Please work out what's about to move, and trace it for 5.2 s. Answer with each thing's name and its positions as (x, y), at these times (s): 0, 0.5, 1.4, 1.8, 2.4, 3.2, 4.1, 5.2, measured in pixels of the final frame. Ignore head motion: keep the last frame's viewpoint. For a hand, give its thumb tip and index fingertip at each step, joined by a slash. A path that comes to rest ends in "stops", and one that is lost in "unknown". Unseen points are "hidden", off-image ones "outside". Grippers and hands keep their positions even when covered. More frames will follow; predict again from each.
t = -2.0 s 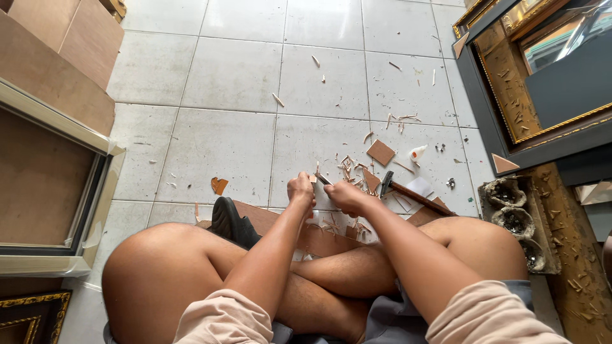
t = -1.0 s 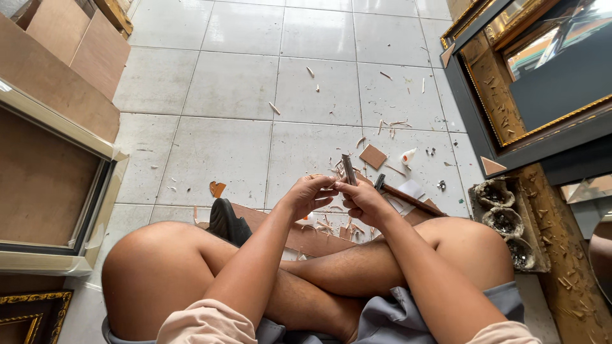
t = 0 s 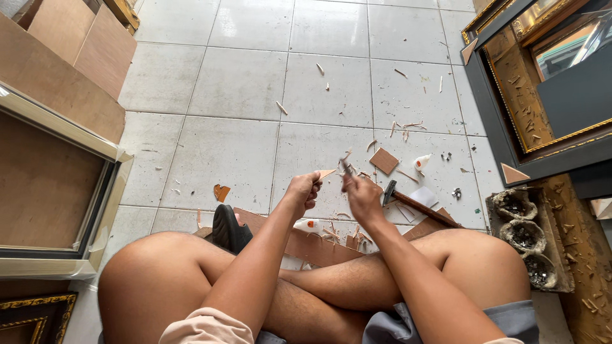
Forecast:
metal utility knife: (346, 169) (343, 180) (342, 183) (323, 193) (322, 195) (321, 194) (331, 195) hidden
small plywood triangle: (326, 174) (328, 177) (314, 185) (310, 186) (312, 186) (312, 185) (313, 185) hidden
left hand: (320, 172)/(323, 183) (318, 172)/(322, 180) (309, 184)/(316, 192) (306, 186)/(310, 192) (306, 187)/(312, 193) (308, 186)/(312, 193) (308, 185)/(312, 193) (233, 143)/(243, 161)
right hand: (346, 174)/(344, 190) (340, 185)/(342, 206) (333, 188)/(335, 207) (326, 192)/(339, 215) (324, 192)/(339, 214) (322, 193)/(337, 212) (331, 193)/(342, 217) (299, 178)/(308, 162)

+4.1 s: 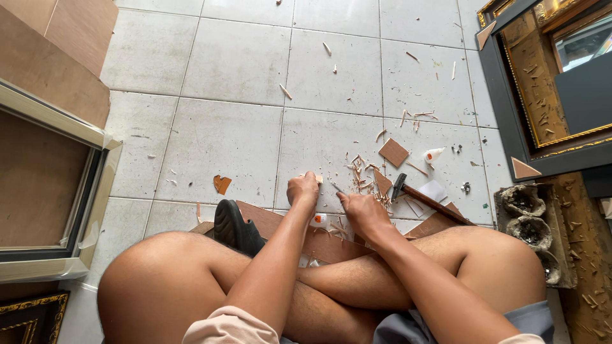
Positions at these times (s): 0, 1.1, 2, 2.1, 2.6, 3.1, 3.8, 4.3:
small plywood triangle: (318, 179) hidden hidden hidden hidden hidden (322, 161) (313, 168)
black picture frame with gold trim: (34, 317) (34, 317) outside outside hidden outside (270, 35) (258, 55)
left hand: (312, 177)/(316, 185) (240, 139)/(251, 159) unknown
right hand: (339, 189)/(349, 213) (309, 176)/(318, 157) unknown

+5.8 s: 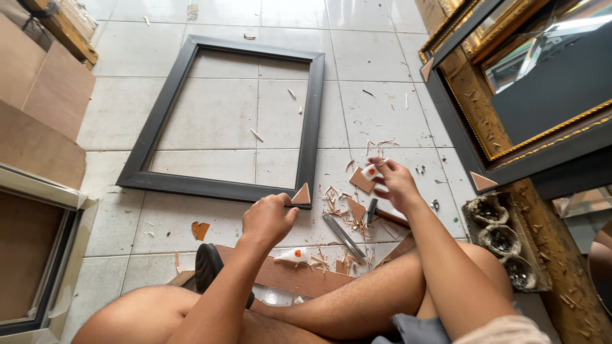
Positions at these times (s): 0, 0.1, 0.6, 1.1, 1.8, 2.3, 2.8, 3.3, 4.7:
small plywood triangle: (302, 196) (301, 195) (305, 192) (305, 188) (271, 186) (267, 185) (264, 186) hidden (294, 182)
small white glue bottle: (371, 171) (352, 173) (353, 162) (351, 149) (318, 189) (307, 188) (312, 186) (300, 198) (338, 181)
left hand: (294, 210)/(289, 205) (293, 208)/(288, 203) (302, 217)/(297, 202) (309, 221)/(306, 200) (290, 224)/(281, 196) (293, 223)/(283, 195) (292, 218)/(282, 196) (268, 205)/(266, 198) (303, 204)/(298, 181)
right hand: (373, 156)/(373, 158) (358, 154)/(347, 160) (339, 155)/(326, 157) (337, 150)/(329, 154) (312, 200)/(320, 199) (306, 193)/(315, 198) (312, 190)/(321, 195) (297, 200)/(309, 207) (329, 177)/(333, 200)

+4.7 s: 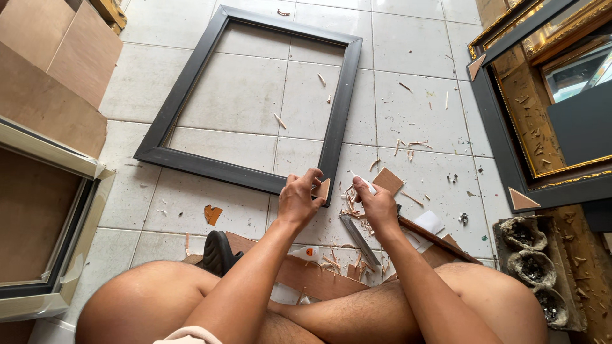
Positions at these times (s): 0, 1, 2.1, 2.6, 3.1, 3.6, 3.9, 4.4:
small plywood triangle: (323, 189) (324, 187) (291, 157) stops
small white glue bottle: (365, 185) (421, 173) (426, 188) stops
small plywood triangle: (377, 214) (377, 214) (377, 214) (349, 216) (319, 217) (258, 190) (269, 184) (315, 195)
left hand: (323, 202)/(321, 177) (329, 239)/(325, 197) (270, 170)/(260, 160) (302, 192)/(301, 181) (308, 193)/(328, 223) (245, 189)/(257, 192) (256, 182)/(269, 188) (319, 214)/(317, 209)
right hand: (355, 178)/(356, 202) (417, 175)/(423, 170) (320, 204)/(325, 196) (368, 209)/(374, 192) (331, 219)/(320, 208) (290, 187)/(281, 161) (293, 188)/(281, 161) (361, 251)/(373, 248)

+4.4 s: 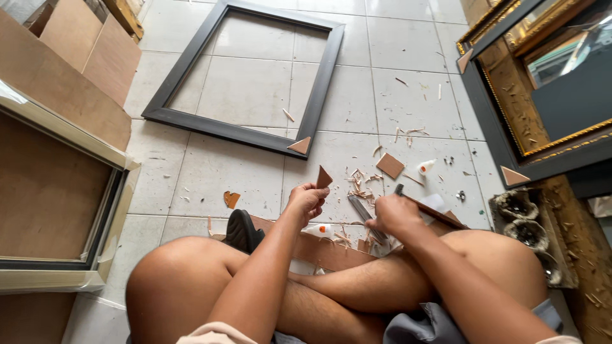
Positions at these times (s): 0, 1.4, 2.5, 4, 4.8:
metal utility knife: (364, 214) (347, 198) (348, 194) (339, 203) (341, 200)
small plywood triangle: (323, 178) (331, 186) hidden (319, 193) (322, 195)
left hand: (328, 193)/(326, 189) (337, 182)/(332, 189) (315, 180)/(323, 186) (311, 192)/(322, 199) (312, 195)/(322, 202)
right hand: (368, 225)/(379, 223) (350, 199)/(345, 204) (352, 204)/(349, 208) (346, 208)/(351, 214) (346, 208)/(354, 213)

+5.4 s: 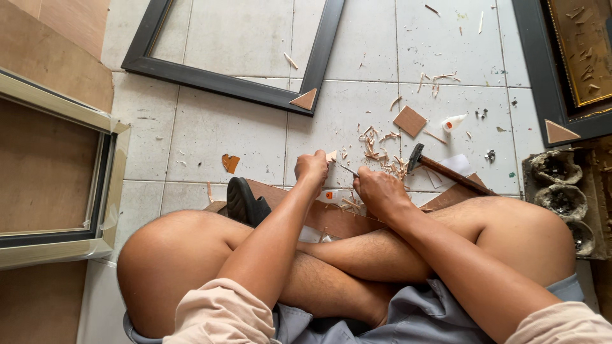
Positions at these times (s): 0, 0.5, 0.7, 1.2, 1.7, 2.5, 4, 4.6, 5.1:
metal utility knife: (347, 169) (354, 164) (373, 152) (377, 154) (374, 152) (369, 146) (354, 175) stops
small plywood triangle: (331, 156) (333, 160) (346, 170) (362, 188) (361, 171) (367, 183) (332, 163) stops
left hand: (320, 157)/(329, 166) (325, 158)/(333, 169) (341, 160)/(342, 176) (366, 187)/(363, 182) (360, 167)/(358, 164) (369, 185)/(361, 186) (324, 160)/(336, 170) stops
right hand: (358, 175)/(363, 184) (359, 174)/(364, 182) (366, 162)/(364, 174) (368, 179)/(382, 177) (368, 160)/(375, 171) (359, 152)/(364, 165) (365, 184)/(373, 189) (362, 184)/(370, 191) (359, 183)/(368, 192)

